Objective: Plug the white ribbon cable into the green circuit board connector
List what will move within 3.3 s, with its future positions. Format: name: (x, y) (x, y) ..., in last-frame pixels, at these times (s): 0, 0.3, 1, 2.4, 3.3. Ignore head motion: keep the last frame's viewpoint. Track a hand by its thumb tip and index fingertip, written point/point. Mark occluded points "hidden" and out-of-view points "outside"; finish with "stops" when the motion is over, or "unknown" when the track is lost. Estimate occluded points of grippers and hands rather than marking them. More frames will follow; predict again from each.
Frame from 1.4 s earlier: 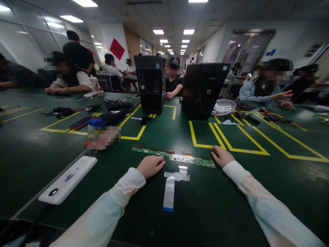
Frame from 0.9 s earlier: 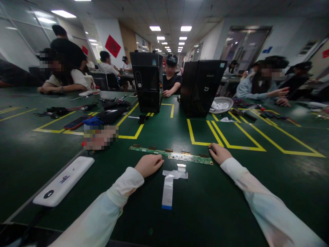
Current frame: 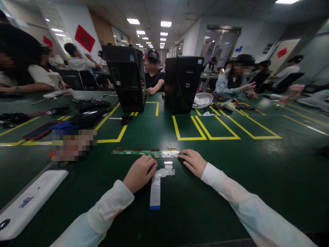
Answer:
white ribbon cable: (156, 184) (159, 182) (161, 179) (161, 176) (159, 179)
left hand: (156, 166)/(157, 167) (174, 187)/(177, 173) (173, 180)/(175, 165) (172, 173)/(174, 163) (150, 168)/(154, 166)
right hand: (184, 162)/(178, 157) (180, 166)/(174, 157) (179, 163)/(172, 157) (180, 164)/(173, 156) (172, 172)/(166, 161)

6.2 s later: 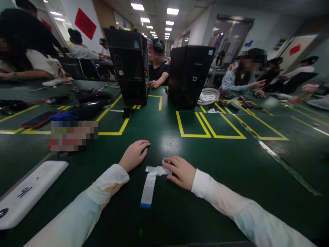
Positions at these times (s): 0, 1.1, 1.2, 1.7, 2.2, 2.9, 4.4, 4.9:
long green circuit board: (270, 152) (272, 154) (271, 154) (245, 147) (238, 148) (169, 150) (151, 156) (150, 156)
white ribbon cable: (151, 182) (146, 193) (146, 193) (146, 193) (146, 193) (149, 205) (162, 180) (161, 180)
right hand: (167, 177)/(163, 164) (250, 143)/(258, 145) (247, 143)/(255, 144) (248, 150)/(247, 146) (246, 151)/(252, 147) (179, 163)/(184, 148) (177, 173)/(172, 161) (177, 173)/(172, 161)

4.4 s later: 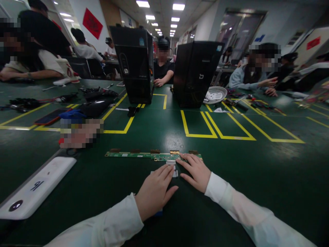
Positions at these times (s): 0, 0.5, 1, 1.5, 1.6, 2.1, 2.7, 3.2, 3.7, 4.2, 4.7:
long green circuit board: (155, 156) (154, 155) (155, 155) (155, 155) (155, 155) (157, 156) (235, 165) (268, 164) (287, 163) (286, 160) (286, 160)
white ribbon cable: (166, 180) (165, 180) (165, 179) (159, 184) (159, 184) (163, 185) (241, 194) (268, 184) (263, 158) (263, 161) (216, 151)
left hand: (177, 188)/(175, 169) (176, 185)/(176, 168) (176, 183)/(176, 167) (157, 163)/(159, 165) (154, 165)/(156, 165) (150, 165)/(152, 166) (151, 166)/(155, 167) (152, 167)/(156, 166) (152, 168)/(157, 164) (152, 167)/(157, 161) (154, 162)/(159, 155)
right hand: (181, 174)/(176, 160) (181, 174)/(176, 161) (182, 173)/(177, 160) (182, 172)/(176, 159) (181, 175)/(174, 163) (178, 181)/(172, 167) (260, 197)/(249, 180) (292, 198)/(282, 182) (278, 171)/(283, 167) (275, 167)/(280, 167) (229, 154)/(225, 148)

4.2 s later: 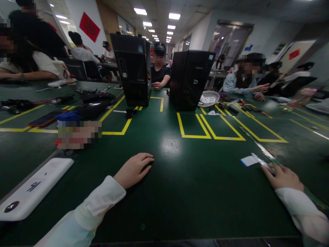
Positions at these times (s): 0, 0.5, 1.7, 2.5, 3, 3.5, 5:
long green circuit board: (270, 157) (270, 157) (270, 157) (273, 157) (261, 156) (247, 157) (163, 153)
white ribbon cable: (253, 160) (210, 151) (143, 195) (143, 195) (143, 195) (143, 195) (165, 200)
left hand: (150, 167)/(155, 161) (152, 162)/(156, 155) (150, 157)/(155, 150) (151, 158)/(155, 150) (151, 158)/(155, 149) (151, 162)/(155, 153) (180, 187)/(181, 171)
right hand: (263, 165)/(268, 165) (222, 154)/(219, 148) (164, 201)/(155, 177) (250, 148)/(263, 152) (249, 156)/(256, 153) (247, 168)/(244, 158) (185, 168)/(181, 155)

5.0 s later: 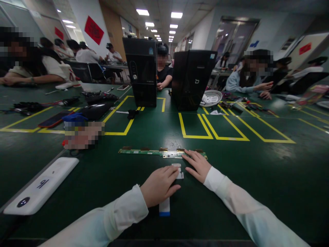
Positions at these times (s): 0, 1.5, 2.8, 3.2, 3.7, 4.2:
long green circuit board: (163, 154) (157, 154) (157, 155) (157, 156) stops
white ribbon cable: (165, 200) (167, 178) (166, 178) (167, 179) (162, 184) (162, 184)
left hand: (180, 187)/(181, 172) (181, 188)/(179, 170) (182, 185)/(178, 168) (183, 183)/(179, 167) (161, 187)/(165, 167) (130, 185)/(131, 171)

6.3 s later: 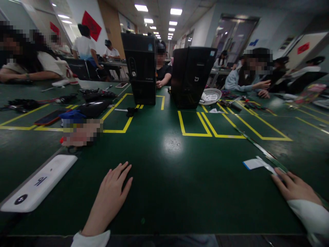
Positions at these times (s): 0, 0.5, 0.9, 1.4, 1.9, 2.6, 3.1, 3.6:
white ribbon cable: hidden (255, 159) (224, 156) (183, 152) (137, 191) stops
left hand: (132, 179)/(131, 166) (131, 179)/(131, 166) (131, 179)/(131, 166) (131, 179)/(131, 166) (115, 173)/(115, 165) (118, 173)/(116, 164) stops

